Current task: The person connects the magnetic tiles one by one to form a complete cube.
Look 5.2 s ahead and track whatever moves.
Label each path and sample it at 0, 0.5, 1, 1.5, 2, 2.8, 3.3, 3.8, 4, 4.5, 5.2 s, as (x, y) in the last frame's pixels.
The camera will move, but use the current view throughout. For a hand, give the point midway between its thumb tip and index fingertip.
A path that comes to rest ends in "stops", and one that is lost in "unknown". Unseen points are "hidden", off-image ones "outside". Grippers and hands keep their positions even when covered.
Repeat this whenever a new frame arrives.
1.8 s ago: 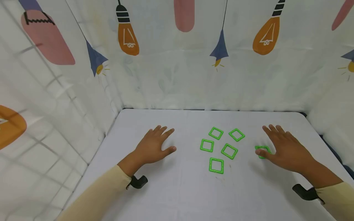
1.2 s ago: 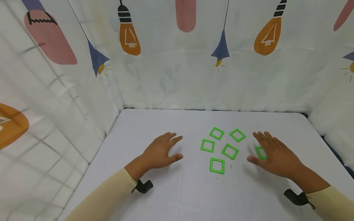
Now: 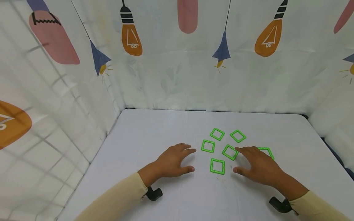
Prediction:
green square magnetic tile: (217, 166) (217, 166) (217, 166) (216, 167) (212, 170) (208, 172) stops
left hand: (190, 161) (191, 164) (192, 167) (194, 169) (195, 171) stops
right hand: (231, 161) (223, 167) (220, 169) (218, 171) (213, 173) (208, 176) (207, 176) (217, 168) (221, 164) (229, 157) (231, 156)

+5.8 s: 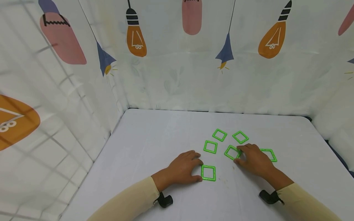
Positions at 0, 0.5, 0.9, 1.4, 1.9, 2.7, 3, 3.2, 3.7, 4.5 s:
green square magnetic tile: (233, 153) (233, 153) (232, 153) (232, 154) (230, 154) (224, 156) (222, 156) (221, 157) (218, 157) (213, 159)
right hand: (232, 157) (232, 156) (231, 156) (232, 155) (231, 156) (225, 157) (223, 157) (221, 158) (218, 159) (213, 160)

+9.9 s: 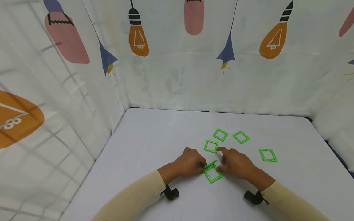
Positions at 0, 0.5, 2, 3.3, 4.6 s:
right hand: (213, 162) (212, 159) (239, 149) (259, 151) (268, 155)

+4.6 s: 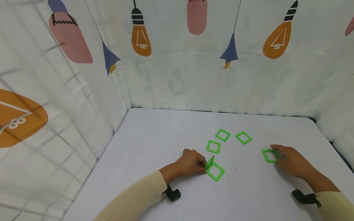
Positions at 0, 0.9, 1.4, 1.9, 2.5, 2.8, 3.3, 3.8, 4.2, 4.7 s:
green square magnetic tile: (270, 156) (272, 155) (273, 155) (273, 156) (267, 153) (263, 152) (256, 153) (250, 153) (245, 154) (239, 154)
right hand: (271, 156) (273, 156) (274, 157) (275, 156) (269, 155) (264, 155) (258, 155) (253, 155) (248, 156) (241, 157)

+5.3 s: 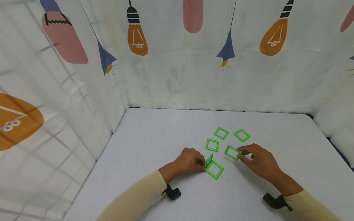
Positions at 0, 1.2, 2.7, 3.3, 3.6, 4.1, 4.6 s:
green square magnetic tile: (233, 153) (225, 156) (220, 160) stops
right hand: (234, 156) (226, 158) (220, 162) stops

